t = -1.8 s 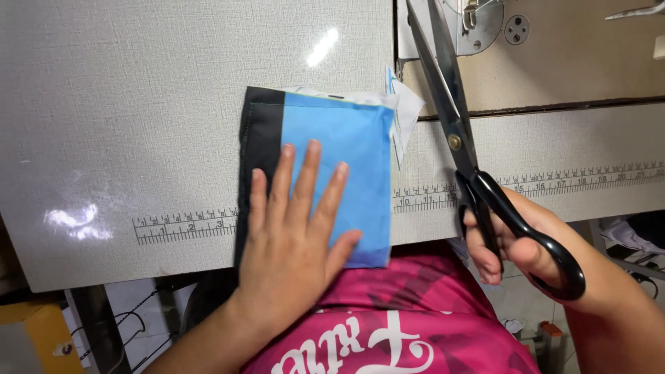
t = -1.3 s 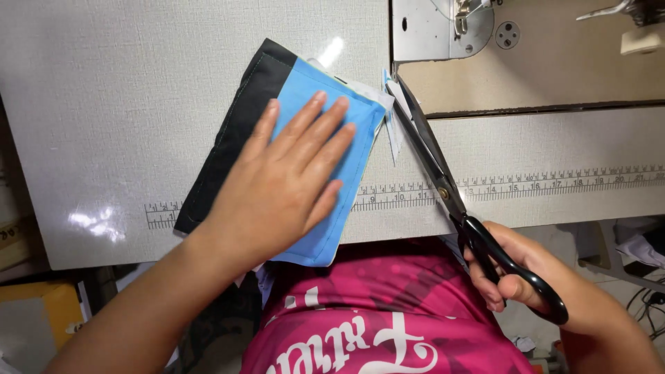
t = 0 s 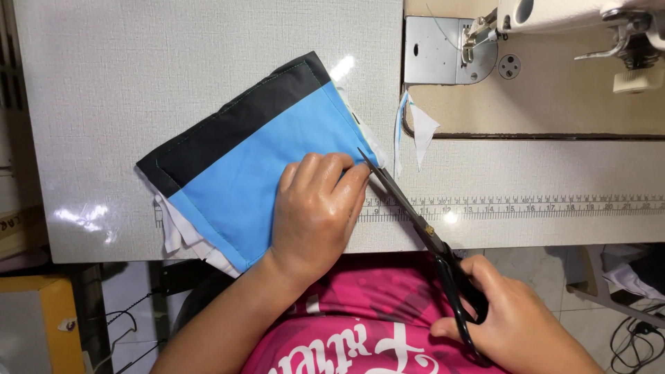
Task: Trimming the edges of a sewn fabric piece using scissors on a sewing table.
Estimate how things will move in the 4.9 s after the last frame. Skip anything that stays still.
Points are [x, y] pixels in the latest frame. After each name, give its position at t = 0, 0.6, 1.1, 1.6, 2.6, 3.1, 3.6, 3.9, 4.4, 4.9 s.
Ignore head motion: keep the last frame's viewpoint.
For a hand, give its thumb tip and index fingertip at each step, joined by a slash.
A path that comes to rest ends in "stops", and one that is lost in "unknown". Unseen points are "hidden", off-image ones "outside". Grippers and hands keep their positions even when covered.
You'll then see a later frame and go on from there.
black-handled tailor scissors: [432, 239] [425, 230] [428, 225] [438, 226] [426, 213] [431, 218] [438, 212] [441, 209] [438, 203] [429, 201]
blue and black sewn fabric piece: [260, 166] [260, 171] [265, 168] [263, 166] [264, 166] [266, 167] [274, 176] [288, 172] [283, 165] [283, 167]
left hand: [357, 173]/[361, 173] [364, 199]/[362, 179] [288, 185]/[266, 122] [288, 182]/[265, 120] [291, 188]/[265, 128] [291, 189]/[265, 127] [310, 129]/[295, 58] [333, 101]/[301, 90] [329, 95]/[338, 77] [328, 97]/[347, 73]
right hand: [428, 329]/[458, 291] [411, 321]/[449, 279] [404, 305]/[458, 286] [421, 307]/[474, 285] [403, 294]/[461, 260] [416, 300]/[467, 274] [424, 295]/[469, 263] [425, 292]/[472, 261] [424, 291]/[472, 248] [418, 289]/[463, 245]

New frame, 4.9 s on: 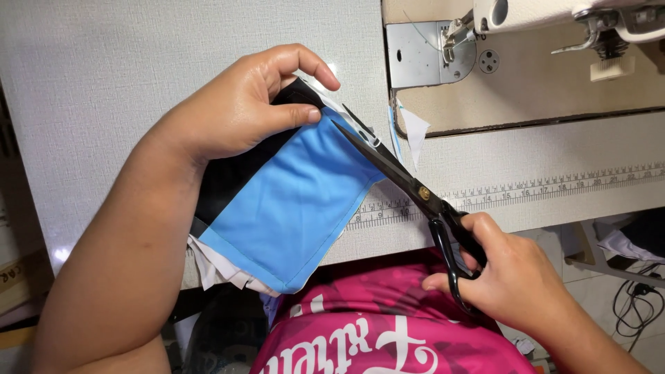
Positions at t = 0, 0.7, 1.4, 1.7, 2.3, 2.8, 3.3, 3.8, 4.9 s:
black-handled tailor scissors: [426, 198] [423, 196] [416, 191] [413, 189] [414, 189] [409, 185] [408, 186] [401, 177] [400, 178]
blue and black sewn fabric piece: [283, 187] [288, 190] [291, 193] [291, 194] [292, 194] [294, 199] stops
left hand: [319, 114]/[334, 89] [323, 114]/[338, 79] [328, 124]/[346, 78] [330, 125]/[348, 78] [332, 132]/[353, 75] [339, 138]/[354, 53] [338, 139]/[349, 49] [339, 145]/[347, 58] [340, 148]/[353, 64]
right hand: [427, 286]/[464, 238] [422, 282]/[462, 244] [417, 277]/[457, 238] [411, 278]/[451, 234] [413, 276]/[453, 239] [405, 274]/[446, 236] [409, 273]/[443, 232] [399, 269]/[439, 220] [402, 275]/[437, 227]

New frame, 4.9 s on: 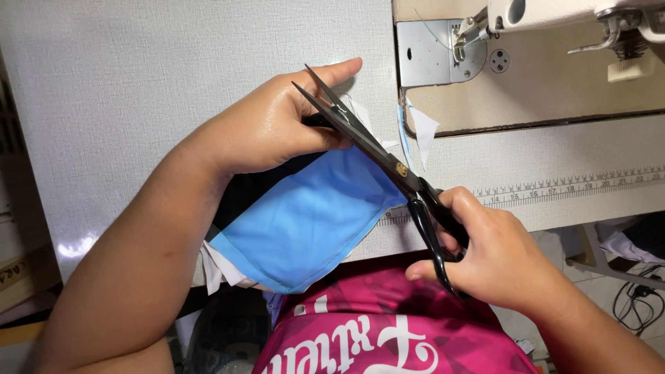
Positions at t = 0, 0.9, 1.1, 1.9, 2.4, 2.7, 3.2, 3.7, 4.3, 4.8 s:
black-handled tailor scissors: [407, 178] [448, 172] [482, 182] [516, 182] [538, 178] [557, 202] [612, 220] [514, 209] [474, 232] [458, 236]
blue and black sewn fabric piece: [301, 202] [295, 190] [280, 186] [270, 174] [270, 174] [270, 174] [270, 174] [300, 153] [294, 151] [266, 158]
white and blue fabric scraps: [419, 129] [419, 129] [419, 129] [419, 129] [442, 137] [490, 145] [600, 135] stops
left hand: [349, 147]/[363, 62] [327, 118]/[335, 24] [307, 112]/[322, 22] [418, 186]/[392, 100] [482, 224]/[466, 142] [548, 227]/[546, 145] [509, 219]/[535, 202] [314, 132]/[264, 73] [328, 182]/[342, 128] [364, 132]/[365, 120]
right hand: [408, 275]/[444, 228] [441, 267]/[472, 223] [472, 273]/[501, 228] [507, 262]/[536, 215] [525, 261]/[552, 206] [542, 279]/[568, 219] [571, 295]/[600, 238] [510, 291]/[532, 227] [509, 306]/[495, 277] [509, 306]/[479, 285]

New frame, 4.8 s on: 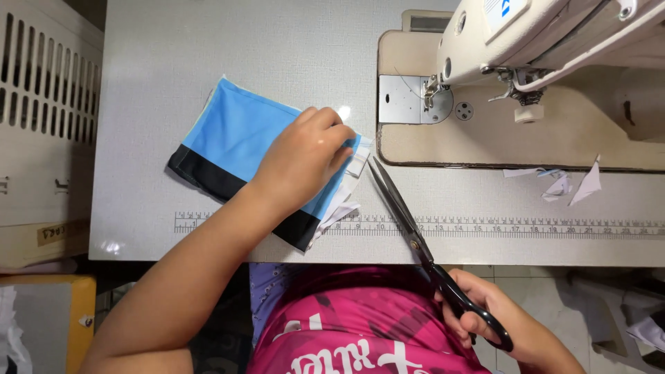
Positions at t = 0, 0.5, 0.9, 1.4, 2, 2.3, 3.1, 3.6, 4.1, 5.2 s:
black-handled tailor scissors: [423, 253] [438, 240] [449, 208] [453, 202] [446, 198] [453, 206] [452, 198] [450, 195] [509, 214] [566, 254]
blue and black sewn fabric piece: [266, 162] [263, 160] [259, 159] [257, 156] [255, 155] [255, 154] [256, 154] [256, 153] [257, 155] [273, 157]
left hand: [346, 151]/[347, 141] [346, 131]/[348, 136] [346, 133]/[347, 135] [344, 132]/[344, 136] [345, 133]/[344, 137] [338, 130]/[338, 133] [344, 135]/[339, 145] [344, 131]/[337, 142] [342, 129]/[340, 135] [409, 165]/[404, 175]
right hand: [458, 319]/[441, 305] [447, 318]/[465, 284] [465, 275]/[497, 239] [467, 268]/[499, 234] [463, 261]/[494, 225] [463, 275]/[501, 230] [466, 258]/[497, 226] [465, 256]/[502, 223] [504, 279]/[538, 248] [539, 299]/[585, 281]

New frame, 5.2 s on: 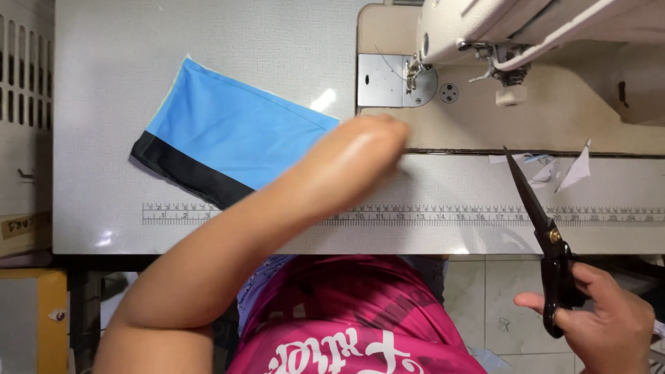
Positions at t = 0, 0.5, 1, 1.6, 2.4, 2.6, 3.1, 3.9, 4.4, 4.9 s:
black-handled tailor scissors: [553, 244] [530, 246] [514, 241] [424, 280] [375, 261] [369, 255] [372, 251] [379, 249] [386, 251] [376, 246]
blue and black sewn fabric piece: [239, 140] [239, 140] [239, 140] [230, 146] [223, 160] [220, 162] [231, 164] [245, 157] stops
left hand: [388, 153]/[383, 164] [346, 173]/[359, 140] [324, 192]/[337, 149] [283, 213]/[287, 200] [309, 194]/[302, 201] [307, 194]/[302, 204] [303, 195]/[308, 206] [265, 199]/[230, 148] stops
right hand: [524, 290]/[570, 272] [509, 293]/[546, 268] [501, 285]/[529, 263] [446, 340]/[425, 302] [401, 334]/[401, 318] [389, 332]/[390, 315] [387, 330]/[383, 305] [385, 321]/[394, 305] [387, 321]/[400, 306] [387, 312]/[391, 306]

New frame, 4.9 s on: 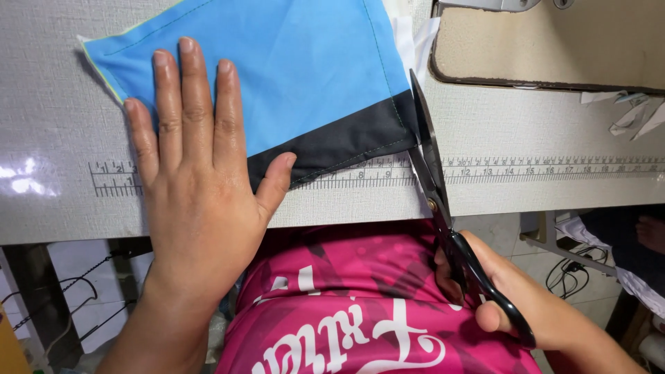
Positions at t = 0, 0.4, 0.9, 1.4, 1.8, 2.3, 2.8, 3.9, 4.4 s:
black-handled tailor scissors: [441, 213] [439, 209] [439, 204] [436, 201] [433, 204] [428, 201] [434, 204] [443, 200] [441, 197]
blue and black sewn fabric piece: [262, 85] [257, 96] [258, 89] [262, 84] [267, 81] [271, 77] [275, 79] [290, 80] [294, 67]
left hand: [295, 151]/[224, 63] [379, 144]/[385, 150] [377, 120]/[394, 149] [386, 132]/[396, 155] [390, 133]/[401, 155] [393, 131]/[403, 152] [396, 134]/[407, 150] [415, 146]/[420, 157] [357, 151]/[337, 81]
right hand: [489, 313]/[449, 278] [482, 314]/[444, 271] [477, 309]/[449, 274] [469, 302]/[445, 268] [460, 302]/[432, 263] [446, 299]/[441, 274] [489, 321]/[448, 282] [493, 310]/[434, 260] [480, 292]/[438, 262]

